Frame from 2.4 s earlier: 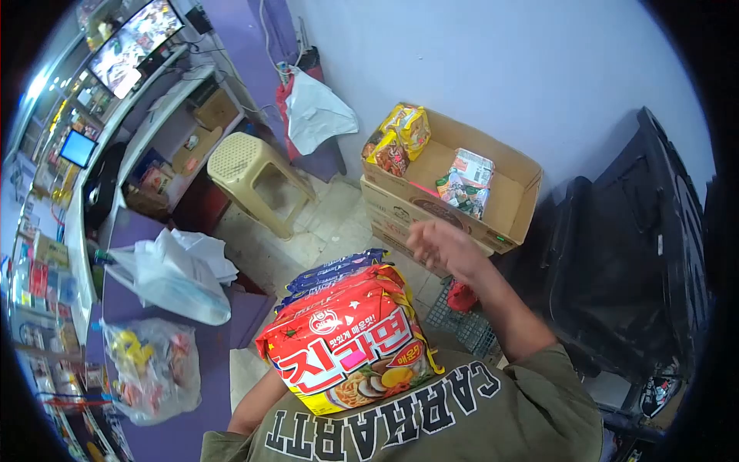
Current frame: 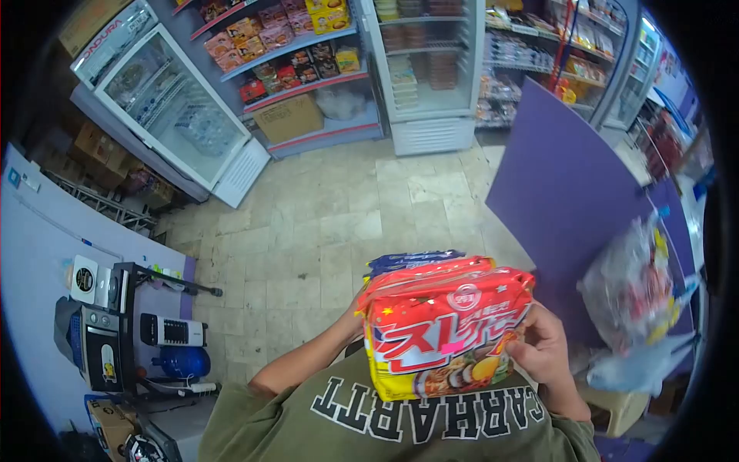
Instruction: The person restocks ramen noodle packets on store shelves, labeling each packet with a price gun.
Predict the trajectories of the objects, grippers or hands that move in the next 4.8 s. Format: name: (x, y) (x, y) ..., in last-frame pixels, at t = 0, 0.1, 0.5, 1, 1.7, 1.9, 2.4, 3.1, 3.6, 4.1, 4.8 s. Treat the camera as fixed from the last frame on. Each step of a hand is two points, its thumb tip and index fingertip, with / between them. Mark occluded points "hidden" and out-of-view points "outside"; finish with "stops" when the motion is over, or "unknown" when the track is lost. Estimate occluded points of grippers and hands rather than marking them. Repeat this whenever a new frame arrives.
stack of red and blue ramen packets: (445, 326) (416, 237) (375, 91) (425, 71) (543, 69) (565, 73) (618, 84) (660, 111) (684, 135) (698, 161) hidden
right hand: (504, 345)/(514, 334) (482, 249)/(480, 202) (393, 79)/(408, 79) (429, 49)/(437, 53) (541, 54)/(547, 67) (563, 56)/(569, 70) (626, 73)/(627, 80) (666, 104)/(667, 109) (690, 130)/(690, 134) unknown

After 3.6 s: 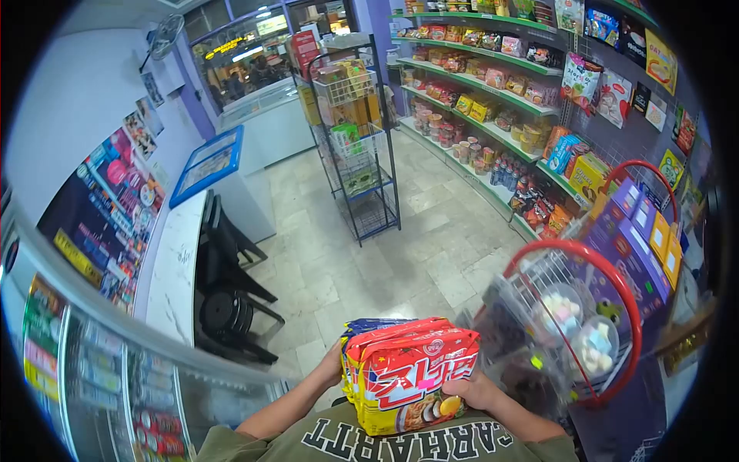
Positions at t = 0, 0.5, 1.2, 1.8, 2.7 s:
stack of red and blue ramen packets: (408, 374) (417, 245) (485, 178) (478, 123) (430, 84)
left hand: (354, 338)/(366, 336) (390, 220)/(399, 221) (468, 156)/(477, 162) (466, 113)/(471, 120) (412, 87)/(413, 90)
right hand: (440, 388)/(428, 363) (433, 253)/(433, 247) (489, 191)/(490, 193) (488, 122)/(491, 126) (440, 76)/(439, 80)

